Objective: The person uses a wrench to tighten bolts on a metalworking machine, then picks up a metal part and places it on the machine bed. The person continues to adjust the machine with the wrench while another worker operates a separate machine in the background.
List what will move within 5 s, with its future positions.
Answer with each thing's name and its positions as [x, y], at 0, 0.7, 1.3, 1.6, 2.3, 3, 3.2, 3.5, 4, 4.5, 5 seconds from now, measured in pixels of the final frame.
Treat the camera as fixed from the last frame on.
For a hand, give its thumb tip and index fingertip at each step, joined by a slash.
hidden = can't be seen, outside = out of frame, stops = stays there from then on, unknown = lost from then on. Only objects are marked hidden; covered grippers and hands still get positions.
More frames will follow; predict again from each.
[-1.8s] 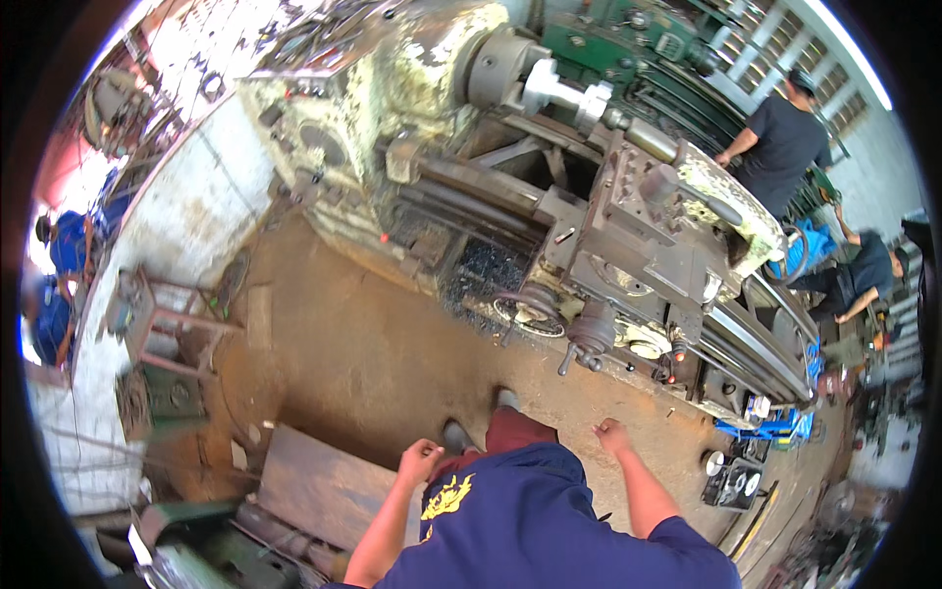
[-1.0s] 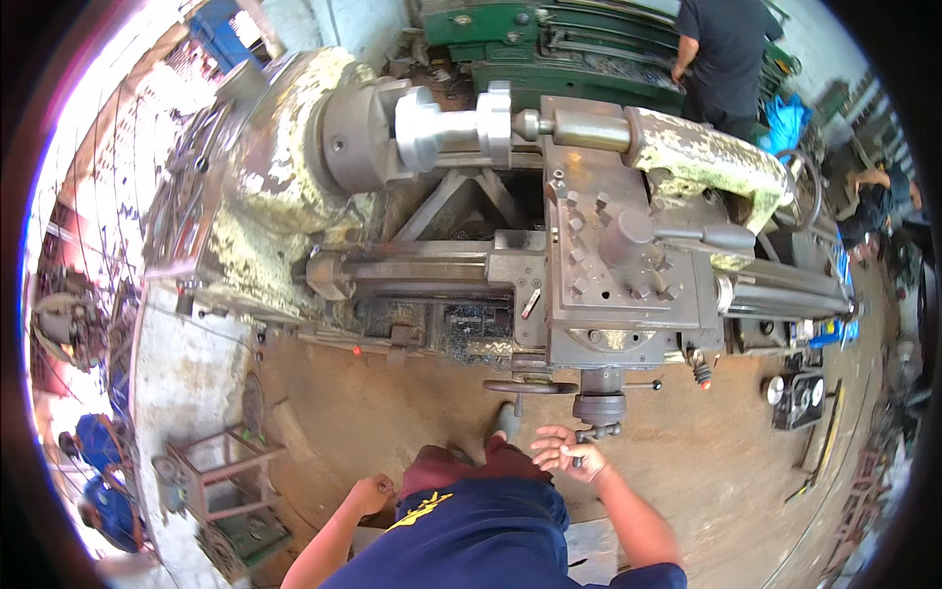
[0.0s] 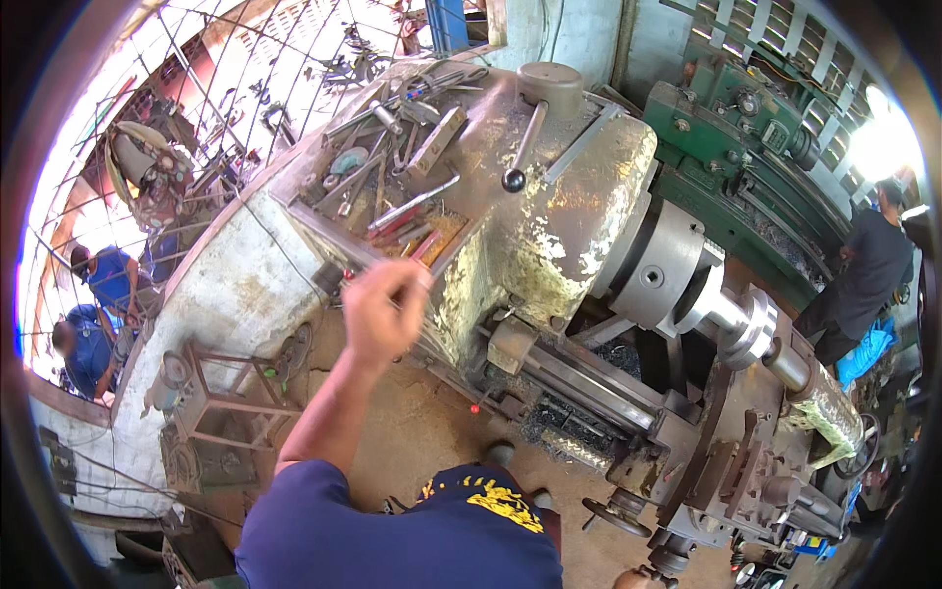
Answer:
L-shaped metal hex key: [415, 202] [415, 202] [416, 198] [409, 204] [411, 222] [411, 222] [411, 222] [411, 222] hidden hidden hidden
lathe cross-slide crank handle: [656, 576] hidden hidden hidden hidden hidden hidden hidden hidden outside hidden
left hand: [423, 273]/[421, 270] [338, 197]/[335, 197] [388, 213]/[390, 205] [373, 211]/[376, 205] [362, 280]/[347, 282] [378, 583]/outside outside outside outside outside outside
right hand: [634, 572]/[636, 572] [661, 584]/outside [679, 584]/outside [721, 564]/[724, 562] [721, 448]/[731, 437] [820, 447]/[821, 448] [815, 450]/[816, 453] [811, 443]/[814, 448] [755, 533]/[760, 522] outside outside

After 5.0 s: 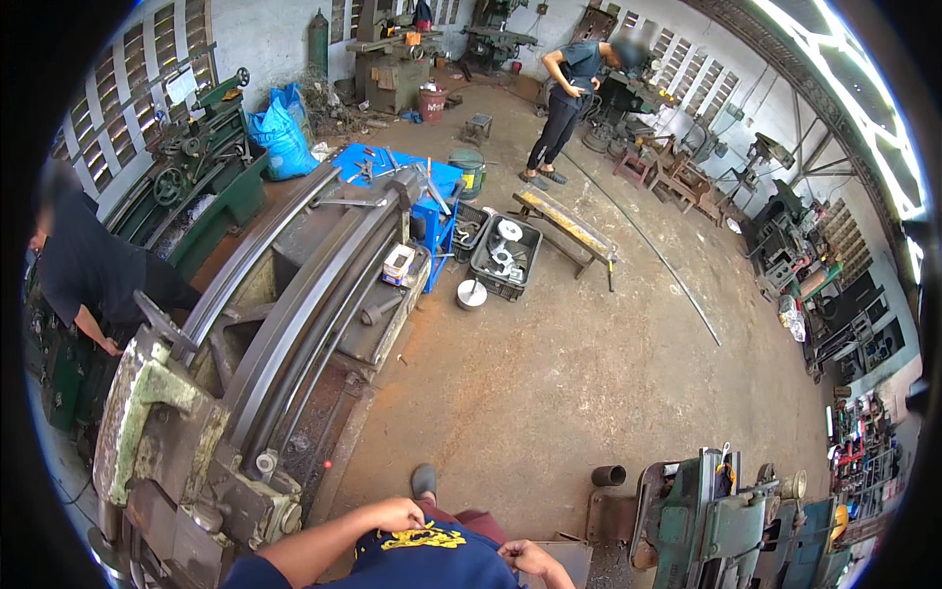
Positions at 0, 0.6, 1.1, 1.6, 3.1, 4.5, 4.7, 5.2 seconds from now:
silver combination wrench: hidden hidden [395, 159] [395, 159] [395, 159] [336, 438] [312, 525] outside
left hand: [420, 531]/[423, 528] [448, 399]/[451, 396] [456, 342]/[464, 339] [442, 294]/[450, 293] [461, 257]/[462, 266] [385, 434]/[369, 435] [312, 519]/[301, 508] unknown
right hand: [501, 562]/[494, 559] [530, 407]/[525, 405] [534, 347]/[531, 350] [526, 284]/[523, 286] [419, 202]/[421, 200] [360, 410]/[359, 403] [349, 486]/[326, 489] [132, 587]/[126, 575]

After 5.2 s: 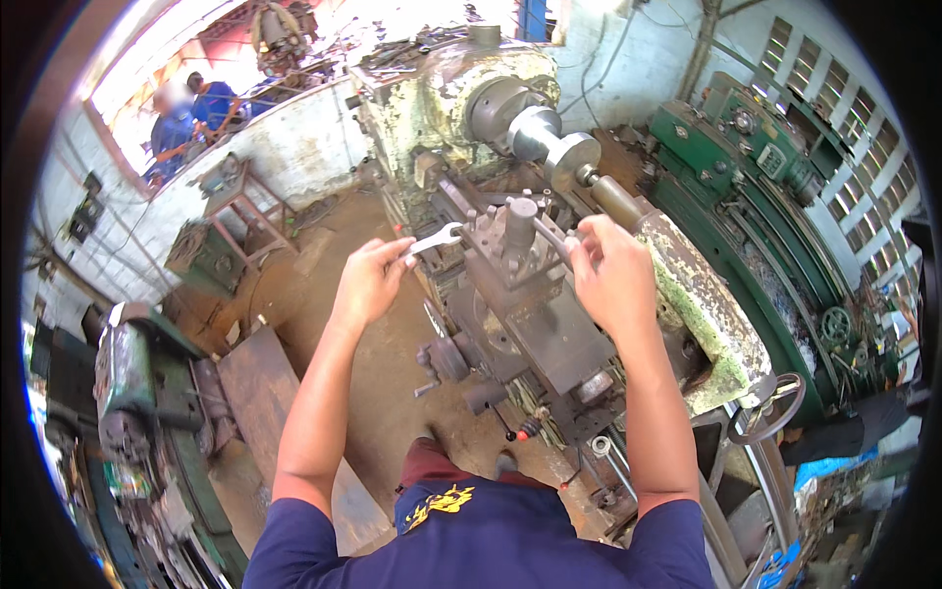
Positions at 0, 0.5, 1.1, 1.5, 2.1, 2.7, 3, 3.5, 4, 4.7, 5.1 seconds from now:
silver combination wrench: [417, 247] [519, 193] [540, 197] [523, 197] [525, 197] [550, 201] [550, 202] [538, 198] [466, 174] [539, 208] [529, 212]
left hand: [407, 260]/[410, 241] [509, 187]/[520, 183] [524, 190]/[536, 187] [509, 192]/[521, 189] [513, 192]/[506, 196] [528, 195]/[518, 190] [530, 199]/[516, 195] [520, 200]/[505, 200] [446, 176]/[443, 181] [528, 195]/[527, 191] [514, 196]/[512, 192]
right hand: [572, 240]/[585, 235] [591, 246]/[599, 274] [599, 260]/[609, 282] [596, 251]/[607, 278] [606, 264]/[625, 283] [648, 276]/[659, 291] [641, 276]/[655, 291] [629, 261]/[645, 272] [608, 256]/[622, 269] [610, 282]/[616, 294] [612, 288]/[621, 299]

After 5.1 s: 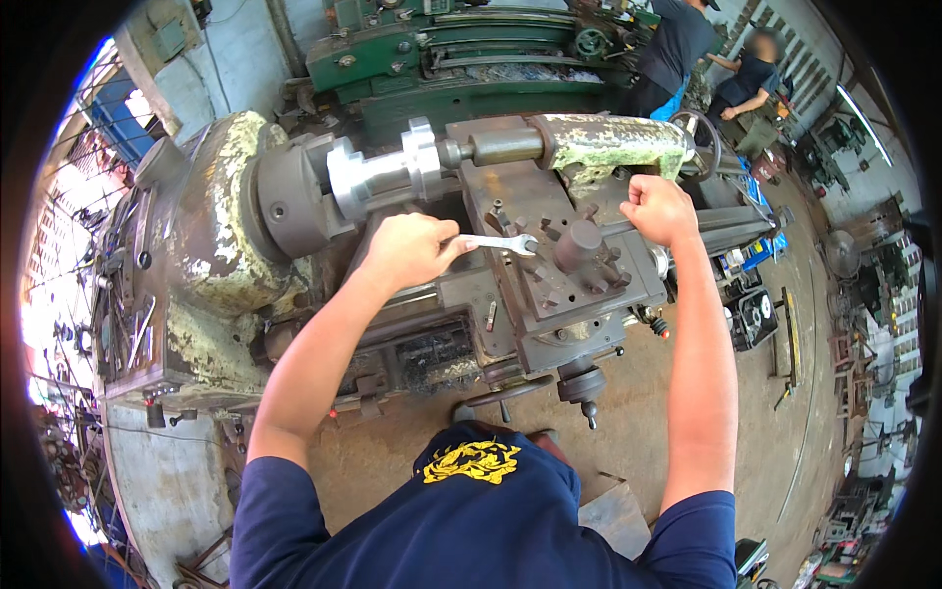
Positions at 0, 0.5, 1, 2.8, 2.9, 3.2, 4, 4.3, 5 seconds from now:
silver combination wrench: [468, 241] [465, 235] [464, 229] [475, 221] [471, 220] [482, 333] [467, 250] [480, 242] [487, 241]
left hand: [471, 246]/[443, 247] [478, 234]/[437, 243] [473, 230]/[429, 237] [160, 306]/[138, 297] [160, 306]/[137, 296] [159, 298]/[140, 288] [160, 316]/[149, 312] stops
right hand: [628, 207]/[639, 206] [624, 194]/[635, 194] [624, 190]/[628, 190] [404, 221]/[413, 220] [402, 220]/[412, 218] [418, 363]/[435, 362] [391, 247]/[400, 252] [415, 232]/[421, 236] [417, 235]/[422, 235]

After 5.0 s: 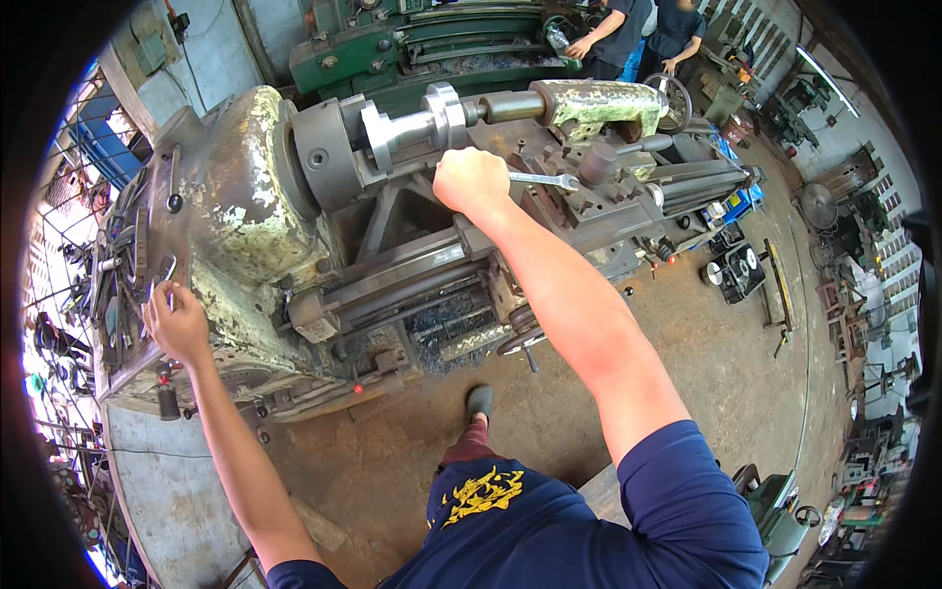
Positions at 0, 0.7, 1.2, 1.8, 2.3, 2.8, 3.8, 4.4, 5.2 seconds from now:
silver combination wrench: [514, 177] [515, 173] [510, 165] [512, 168] [511, 182] [627, 320] [518, 165] [479, 168] [491, 183]
left hand: [174, 286]/[168, 284] [174, 287]/[171, 284] [177, 273]/[173, 271] [176, 275]/[168, 272] [174, 269]/[166, 270] [173, 273]/[166, 270] [540, 179]/[535, 170] [489, 171]/[485, 161] [493, 186]/[501, 176]
right hand: [451, 175]/[453, 178] [449, 161]/[458, 167] [449, 160]/[450, 160] [446, 171]/[452, 172] [441, 190]/[449, 198] [579, 382]/[603, 385] [556, 190]/[574, 190] [542, 175]/[558, 176] [602, 116]/[606, 117]

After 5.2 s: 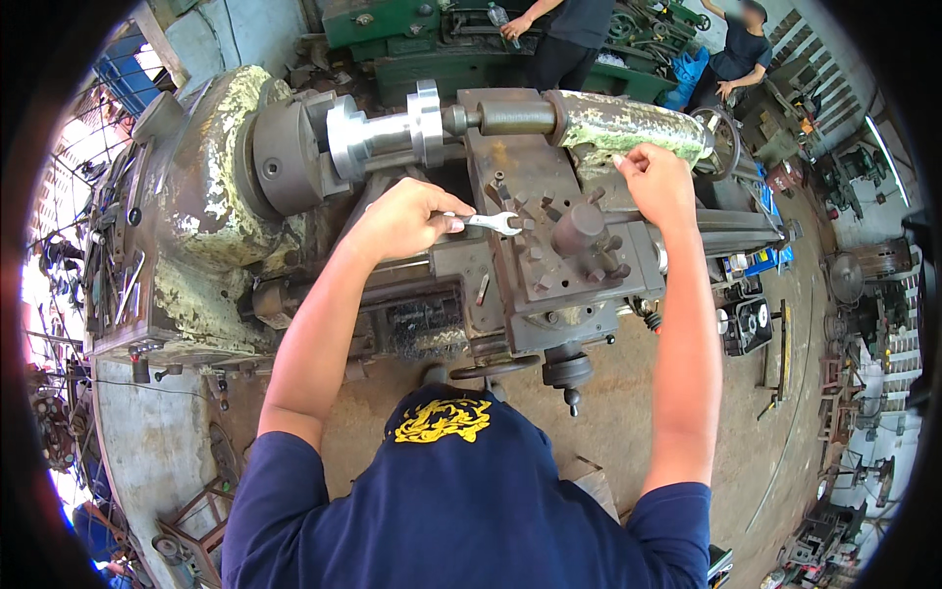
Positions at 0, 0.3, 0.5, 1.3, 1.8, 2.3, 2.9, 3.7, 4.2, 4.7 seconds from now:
silver combination wrench: [453, 219] [454, 216] [452, 221] [455, 273] [470, 260] [452, 225] [470, 285] [463, 161] [459, 183] [432, 184]
left hand: [454, 225]/[467, 213] [452, 222]/[466, 210] [453, 224]/[468, 213] [461, 283]/[468, 259] [480, 272]/[486, 254] [449, 237]/[470, 219] [489, 284]/[495, 263] [471, 167]/[473, 162] [475, 193]/[471, 191] [450, 195]/[444, 194]

